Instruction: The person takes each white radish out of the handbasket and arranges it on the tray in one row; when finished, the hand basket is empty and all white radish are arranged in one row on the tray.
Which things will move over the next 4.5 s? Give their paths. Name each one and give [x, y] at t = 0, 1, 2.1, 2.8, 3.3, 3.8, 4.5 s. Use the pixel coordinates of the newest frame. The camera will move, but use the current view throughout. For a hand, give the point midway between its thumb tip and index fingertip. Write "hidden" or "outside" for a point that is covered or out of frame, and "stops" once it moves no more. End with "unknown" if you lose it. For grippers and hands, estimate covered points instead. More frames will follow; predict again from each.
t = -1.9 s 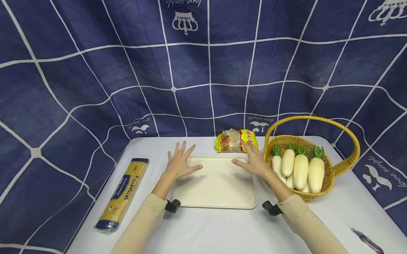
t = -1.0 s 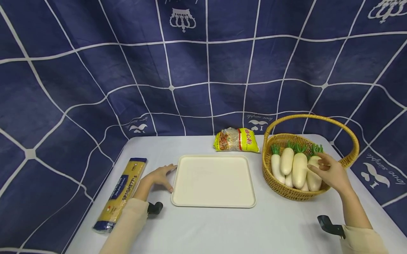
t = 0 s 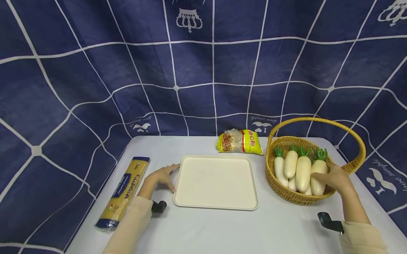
white radish with green top: [319, 176] [308, 167] [275, 186] [238, 180] [213, 172] [198, 172] [191, 179]
right hand: [323, 170] [313, 160] [277, 177] [238, 174] [212, 166] [196, 166] [189, 172]

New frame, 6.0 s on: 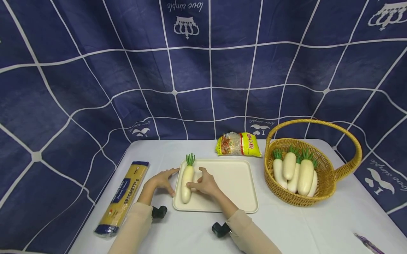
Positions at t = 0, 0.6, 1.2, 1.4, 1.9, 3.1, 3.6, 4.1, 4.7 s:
right hand: [191, 177] [206, 180] [243, 180] [259, 177] [296, 169] [311, 170] [310, 171] [312, 166] [306, 165]

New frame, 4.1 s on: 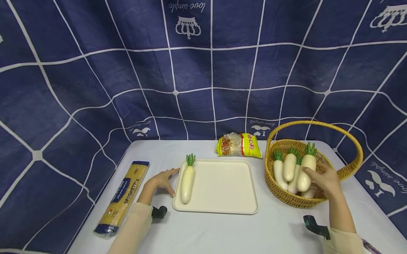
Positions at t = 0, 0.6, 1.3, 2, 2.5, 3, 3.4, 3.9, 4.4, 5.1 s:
white radish with green top: [307, 172] [300, 172] [287, 183] [266, 190] [249, 187] [235, 183] [225, 181] [216, 180] [209, 180] [203, 180]
right hand: [312, 167] [307, 167] [292, 177] [268, 184] [250, 181] [235, 178] [225, 176] [215, 176] [208, 175] [202, 176]

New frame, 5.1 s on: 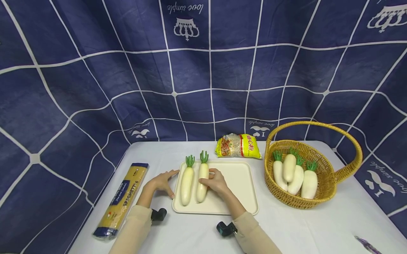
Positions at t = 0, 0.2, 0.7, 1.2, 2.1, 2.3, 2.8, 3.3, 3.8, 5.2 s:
right hand: [201, 178] [200, 178] [199, 179] [198, 181] [204, 182] [210, 181] [231, 177] [265, 172] [289, 169] [303, 171]

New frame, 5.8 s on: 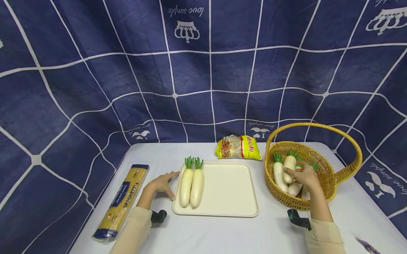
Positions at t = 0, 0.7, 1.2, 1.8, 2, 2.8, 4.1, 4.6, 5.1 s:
white radish with green top: [289, 169] [289, 170] [289, 169] [292, 166] [294, 167] [294, 173] [280, 185] [266, 189] [249, 184]
right hand: [293, 167] [292, 168] [294, 168] [298, 165] [300, 165] [300, 174] [283, 186] [267, 190] [249, 185]

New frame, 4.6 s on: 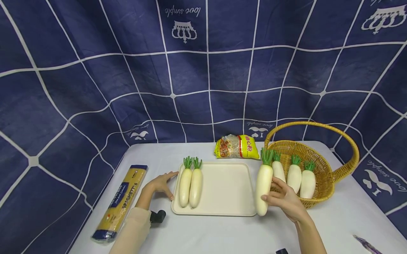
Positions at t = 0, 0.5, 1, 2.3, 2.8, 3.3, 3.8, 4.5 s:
white radish with green top: [264, 188] [247, 183] [236, 182] [215, 181] [210, 181] [208, 183] stops
right hand: [265, 189] [248, 184] [237, 182] [213, 181] [209, 181] [206, 183] stops

